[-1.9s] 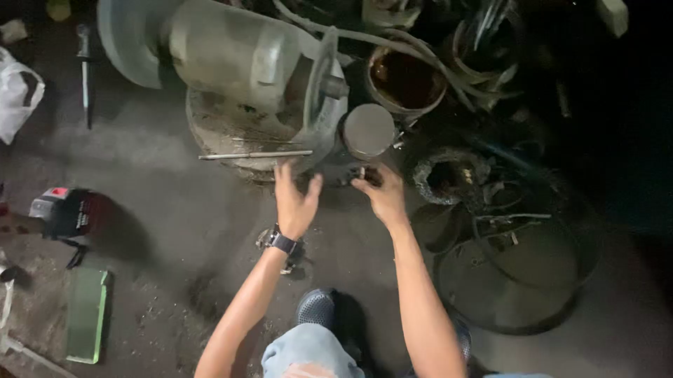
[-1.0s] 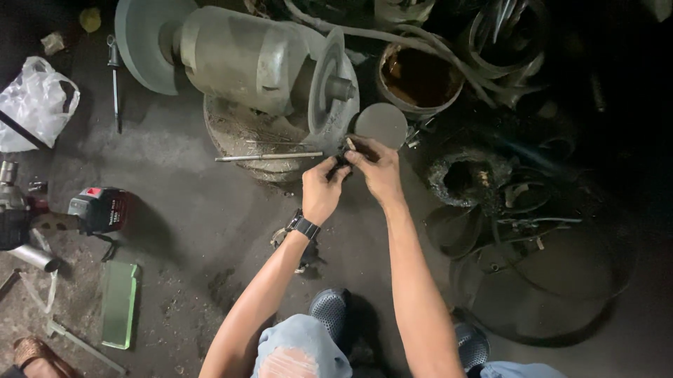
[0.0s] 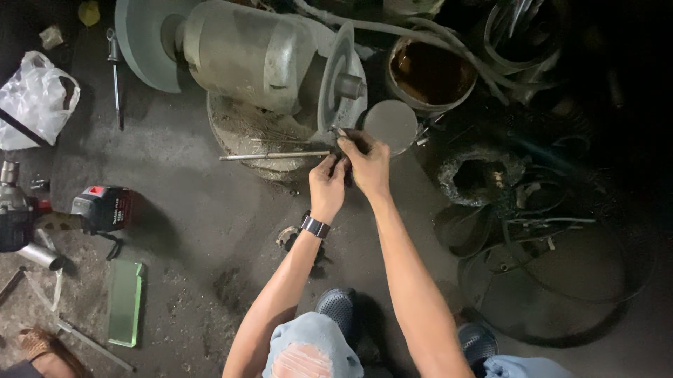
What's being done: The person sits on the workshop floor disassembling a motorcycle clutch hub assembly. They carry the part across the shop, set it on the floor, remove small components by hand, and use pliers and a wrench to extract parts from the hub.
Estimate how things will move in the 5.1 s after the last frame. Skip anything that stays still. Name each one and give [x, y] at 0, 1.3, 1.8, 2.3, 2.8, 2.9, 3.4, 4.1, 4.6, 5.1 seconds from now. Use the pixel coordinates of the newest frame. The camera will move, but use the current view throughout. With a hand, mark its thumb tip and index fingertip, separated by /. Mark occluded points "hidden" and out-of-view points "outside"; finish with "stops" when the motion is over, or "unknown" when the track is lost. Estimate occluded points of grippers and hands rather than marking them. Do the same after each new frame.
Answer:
small curved clutch shoe: [340, 141] [338, 140] [337, 142] [341, 142] [339, 136] [339, 135] [340, 133] [386, 157] hidden hidden
left hand: [342, 162]/[343, 155] [340, 164]/[340, 152] [341, 163]/[338, 151] [347, 162]/[344, 156] [344, 160]/[343, 149] [343, 160]/[343, 148] [343, 156]/[341, 146] [380, 177]/[376, 172] [325, 203]/[321, 200] [262, 123]/[255, 110]
right hand: [343, 140]/[342, 136] [343, 136]/[342, 129] [343, 141]/[340, 130] [347, 140]/[349, 132] [347, 133]/[349, 125] [346, 133]/[349, 128] [347, 129]/[347, 125] [383, 160]/[386, 147] [444, 86]/[448, 81] [456, 79]/[478, 49]

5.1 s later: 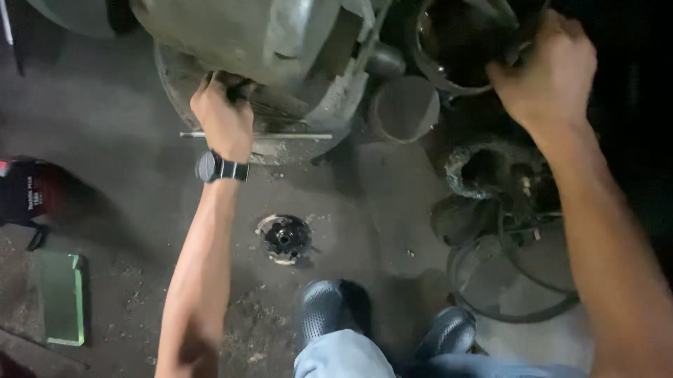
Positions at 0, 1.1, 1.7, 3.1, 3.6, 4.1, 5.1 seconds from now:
round clutch hub assembly: [284, 238] [284, 242] [289, 225] [431, 304] [461, 296] hidden hidden
small curved clutch shoe: hidden [305, 248] [308, 235] hidden hidden hidden hidden
left hand: [237, 100]/[227, 80] [294, 276]/[268, 223] [293, 244]/[277, 207] outside/[445, 270] [445, 375]/[479, 259] unknown
right hand: [492, 71]/[531, 37] [317, 260]/[303, 245] [313, 251]/[307, 233] outside/[451, 257] outside/[486, 245] unknown

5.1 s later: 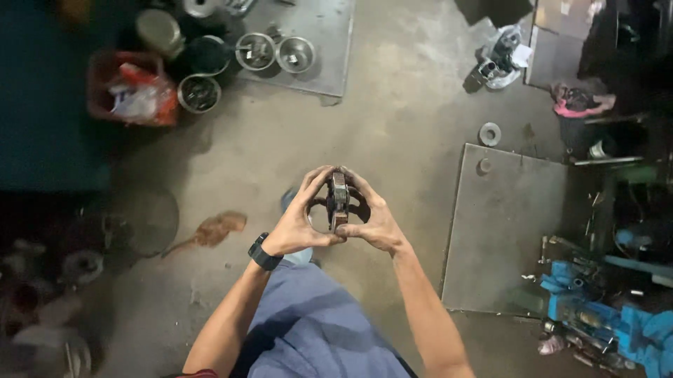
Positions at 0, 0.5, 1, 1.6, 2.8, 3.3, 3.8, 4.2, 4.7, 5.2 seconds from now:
round clutch hub assembly: [339, 202] outside outside outside outside outside outside outside outside outside
left hand: [341, 239]/[335, 168] outside outside outside outside outside outside outside outside outside
right hand: [335, 236]/[344, 170] outside outside outside outside outside outside outside outside outside

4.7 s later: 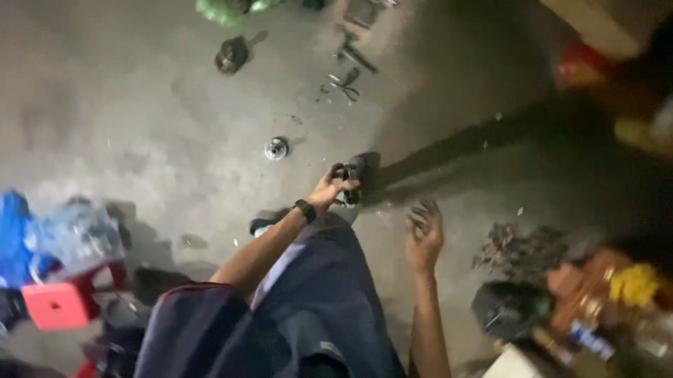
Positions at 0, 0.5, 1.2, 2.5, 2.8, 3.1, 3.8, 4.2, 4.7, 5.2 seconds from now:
round clutch hub assembly: [348, 185] [344, 141] [323, 131] [323, 131] [323, 131] [323, 130] [330, 131] [337, 130] [333, 130] [328, 137]
left hand: [356, 182]/[342, 165] [360, 139]/[323, 136] [332, 135]/[320, 120] [335, 133]/[313, 135] [336, 133]/[314, 135] [336, 133]/[313, 135] [342, 131]/[319, 136] [352, 130]/[324, 133] [347, 129]/[321, 130] [339, 135]/[317, 141]
right hand: [409, 218]/[427, 200] [403, 122]/[398, 115] [337, 113]/[334, 113] [322, 126]/[317, 125] [323, 124]/[320, 122] [324, 124]/[316, 122] [326, 114]/[321, 112] [344, 130]/[327, 129] [339, 131]/[324, 125] [325, 132]/[317, 124]

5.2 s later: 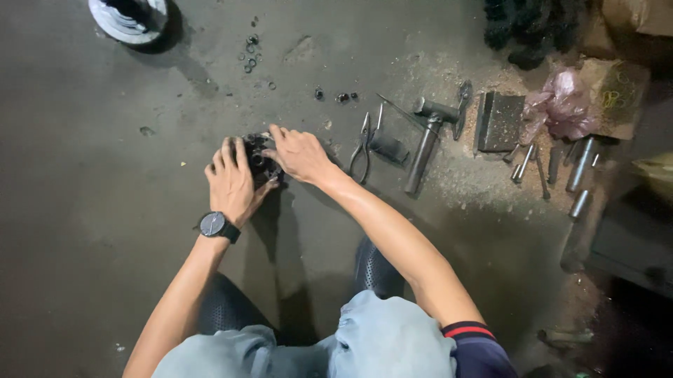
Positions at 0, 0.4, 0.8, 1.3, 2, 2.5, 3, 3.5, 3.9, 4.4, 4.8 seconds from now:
round clutch hub assembly: [259, 160] [261, 155] [258, 147] [252, 148] [253, 150] [260, 149] [282, 186] [281, 183] [261, 156] [255, 158] [254, 150]
small black rubber bushing: [353, 97] [353, 97] [343, 100] [281, 162] hidden hidden hidden hidden hidden hidden hidden
left hand: [275, 185]/[237, 139] [275, 178]/[235, 137] [270, 165]/[253, 134] [277, 167]/[281, 161] [265, 172]/[229, 133] [270, 178]/[235, 129] [291, 227]/[250, 152] [299, 221]/[266, 141] [268, 181]/[271, 132] [268, 181]/[230, 141] [270, 175]/[230, 133]
right hand: [266, 150]/[278, 124] [299, 125]/[314, 122] [342, 104]/[343, 93] [283, 169]/[281, 160] [272, 146]/[265, 137] [303, 141]/[298, 117] [311, 166]/[282, 157] [284, 214]/[279, 142] [296, 150]/[300, 126] [285, 137]/[299, 120] [351, 105]/[352, 83]

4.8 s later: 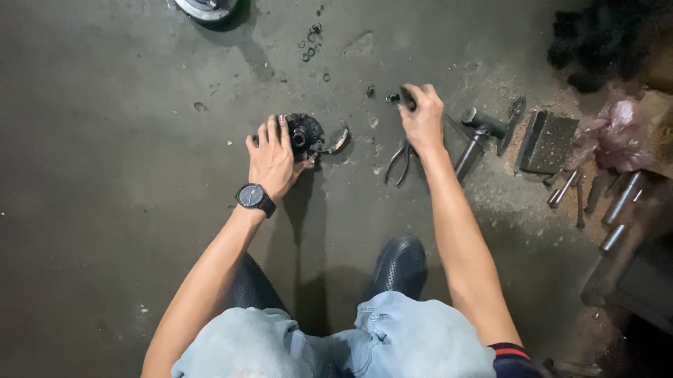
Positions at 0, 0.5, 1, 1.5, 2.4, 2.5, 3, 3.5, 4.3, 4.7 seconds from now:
round clutch hub assembly: [300, 138] [301, 135] [300, 137] [300, 136] [300, 137] [301, 138] [332, 186] [329, 173] [302, 124] [302, 133]
left hand: [311, 165]/[280, 117] [311, 165]/[279, 118] [310, 166]/[281, 118] [310, 164]/[281, 117] [314, 171]/[281, 116] [313, 171]/[283, 114] [333, 227]/[311, 149] [335, 210]/[317, 135] [303, 156]/[315, 107] [307, 163]/[275, 111]
right hand: [402, 105]/[407, 83] [331, 127]/[336, 120] [313, 134]/[322, 128] [320, 130]/[316, 123] [338, 129]/[341, 109] [354, 130]/[359, 113] [364, 179]/[338, 164] [331, 200]/[328, 142] [330, 81]/[332, 71] [306, 114]/[306, 104]

